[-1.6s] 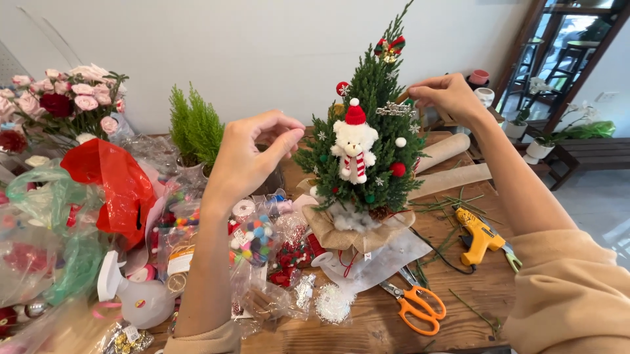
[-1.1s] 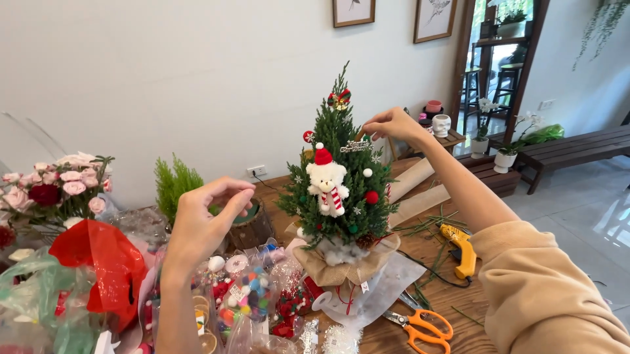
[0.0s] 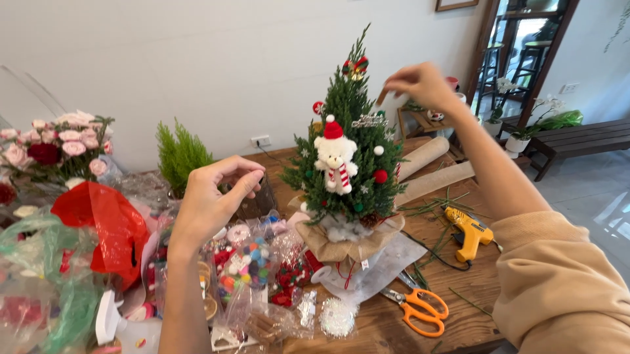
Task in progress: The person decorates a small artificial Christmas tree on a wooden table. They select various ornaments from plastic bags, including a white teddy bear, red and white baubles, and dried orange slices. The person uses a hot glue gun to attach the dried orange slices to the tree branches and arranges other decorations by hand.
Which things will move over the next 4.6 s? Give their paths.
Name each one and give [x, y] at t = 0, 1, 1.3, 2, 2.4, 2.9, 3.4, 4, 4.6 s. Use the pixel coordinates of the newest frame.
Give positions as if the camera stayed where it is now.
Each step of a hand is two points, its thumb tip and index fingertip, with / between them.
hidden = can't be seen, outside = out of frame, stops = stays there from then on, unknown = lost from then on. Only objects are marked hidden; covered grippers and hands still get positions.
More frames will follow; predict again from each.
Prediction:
cinnamon stick: [382, 96] [360, 331] [362, 322] [362, 322] [362, 322] [362, 322] [362, 322] hidden hidden
left hand: [259, 174]/[267, 177] [220, 318]/[222, 316] [184, 353]/[193, 345] [214, 314]/[212, 324] [234, 332]/[226, 330] outside outside outside outside/[495, 344]
right hand: [387, 87]/[383, 86] [366, 322]/[366, 322] [365, 322]/[362, 318] [378, 324]/[377, 328] [406, 330]/[401, 321] outside outside outside outside

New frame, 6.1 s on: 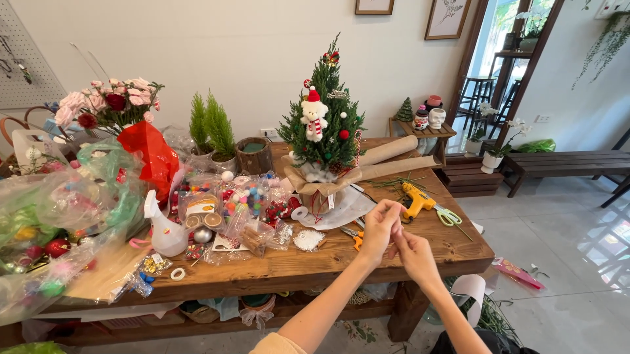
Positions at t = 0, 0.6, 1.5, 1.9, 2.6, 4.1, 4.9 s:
clear bag of multicolored pom-poms: [244, 200] [244, 200] [244, 200] [244, 200] [244, 200] [239, 191] [230, 173]
left hand: [399, 206]/[405, 209] [395, 211]/[403, 210] [337, 208]/[336, 205] [292, 195]/[292, 202] [287, 222]/[302, 235] [232, 206]/[229, 201] [264, 181]/[269, 179]
right hand: [398, 232]/[387, 245] [392, 226]/[389, 224] [408, 227]/[405, 228] [391, 220]/[395, 213] [296, 234]/[294, 231] [249, 219]/[246, 217] [249, 219]/[249, 217]

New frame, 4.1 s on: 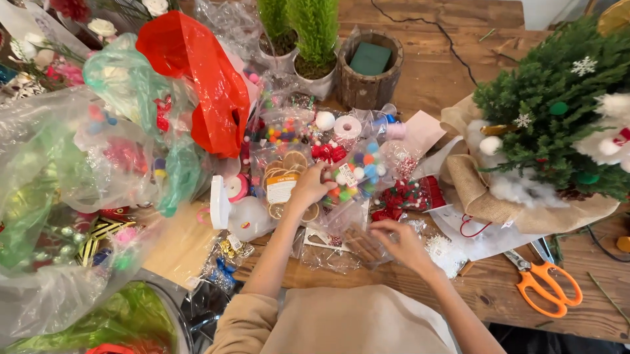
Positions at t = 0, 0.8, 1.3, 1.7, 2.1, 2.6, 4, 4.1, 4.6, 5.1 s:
clear bag of multicolored pom-poms: [356, 175] [357, 156] stops
left hand: [338, 188]/[333, 170] [396, 149]/[407, 147] [393, 192]/[393, 179] [395, 181]/[395, 176] [392, 167]/[393, 162] [433, 182]/[435, 184] [396, 168]/[399, 172] [393, 167]/[395, 169] [392, 174]/[394, 169] [392, 175]/[392, 173]
right hand: [373, 234]/[366, 228] [369, 226]/[367, 220] [376, 215]/[386, 202] [378, 215]/[386, 202] [396, 194]/[395, 181] [428, 187]/[431, 170] [399, 213]/[406, 200] [397, 212]/[406, 198] [393, 211]/[404, 198] [388, 204]/[386, 198]

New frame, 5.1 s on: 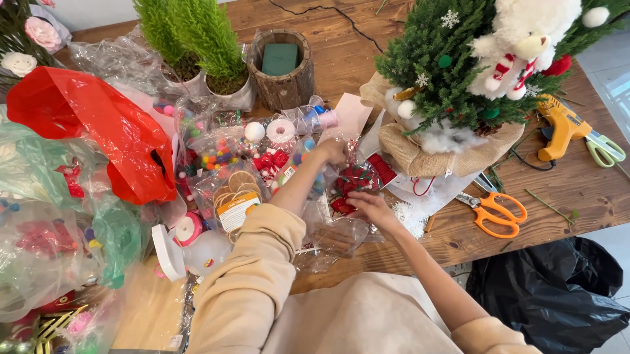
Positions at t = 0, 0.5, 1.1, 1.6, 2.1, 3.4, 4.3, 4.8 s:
yellow hot glue gun: [562, 127] [562, 127] [562, 127] [562, 127] [562, 127] [562, 127] [592, 102] [611, 86]
clear bag of red and green pom-poms: [356, 179] [357, 178] [361, 165] [358, 157] [357, 158] [371, 167] stops
left hand: [346, 168]/[345, 165] [335, 176]/[335, 168] [345, 171]/[340, 165] [334, 167]/[337, 158] [336, 165]/[332, 156] [576, 46]/[574, 44] outside outside
right hand: [350, 199]/[348, 192] [335, 194]/[333, 193] [341, 184]/[339, 182] [347, 176]/[349, 178] [348, 178]/[355, 181] [514, 167]/[490, 163] unknown

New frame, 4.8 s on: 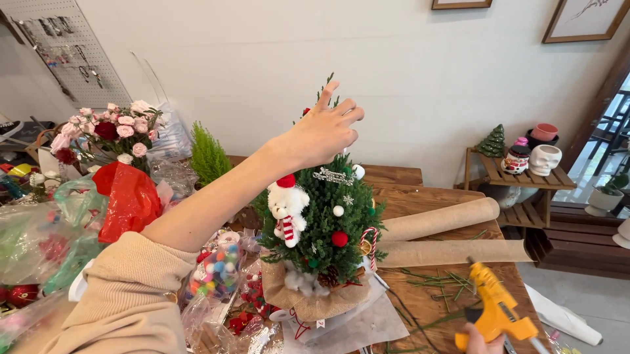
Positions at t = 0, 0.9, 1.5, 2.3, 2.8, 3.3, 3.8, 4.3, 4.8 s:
yellow hot glue gun: [495, 308] [482, 259] [483, 268] [488, 267] [474, 326] [464, 329] stops
small white pom-pom: hidden [427, 179] [442, 196] [412, 132] [350, 146] [349, 151] hidden hidden hidden
left hand: [328, 138]/[334, 144] [430, 182]/[426, 180] [443, 200]/[440, 198] [415, 135]/[411, 133] [343, 144]/[340, 143] [338, 138]/[342, 146] [348, 150]/[360, 133] [345, 156]/[361, 145] [344, 143]/[363, 140]
right hand: [466, 323]/[485, 326] [445, 283]/[451, 269] [448, 291]/[453, 281] [454, 289]/[460, 274] [459, 321]/[463, 327] [454, 341]/outside [433, 218]/[422, 220] [443, 232]/[433, 231] [437, 232]/[428, 228]

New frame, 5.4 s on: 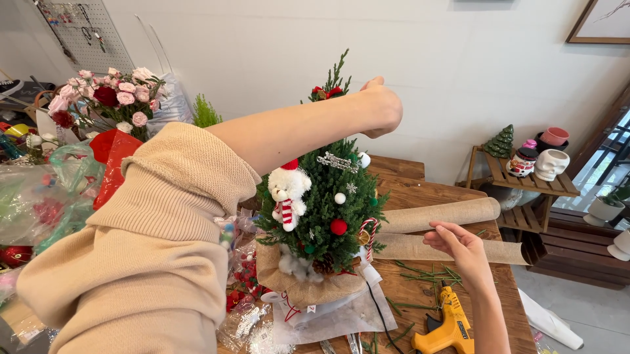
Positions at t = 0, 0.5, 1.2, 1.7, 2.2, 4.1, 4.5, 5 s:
cinnamon stick: hidden hidden outside outside outside outside [290, 350] [299, 337]
small white pom-pom: hidden hidden hidden [350, 135] [349, 136] hidden hidden [383, 141]
left hand: [360, 114]/[367, 126] [358, 115]/[364, 127] [359, 122]/[361, 131] [353, 125]/[361, 133] [343, 133]/[359, 134] unknown
right hand: [439, 228]/[430, 223] [441, 228]/[432, 224] [440, 227]/[430, 224] [440, 228]/[430, 225] [440, 229]/[429, 226] [413, 312]/[410, 309] outside [310, 346]/[312, 344]

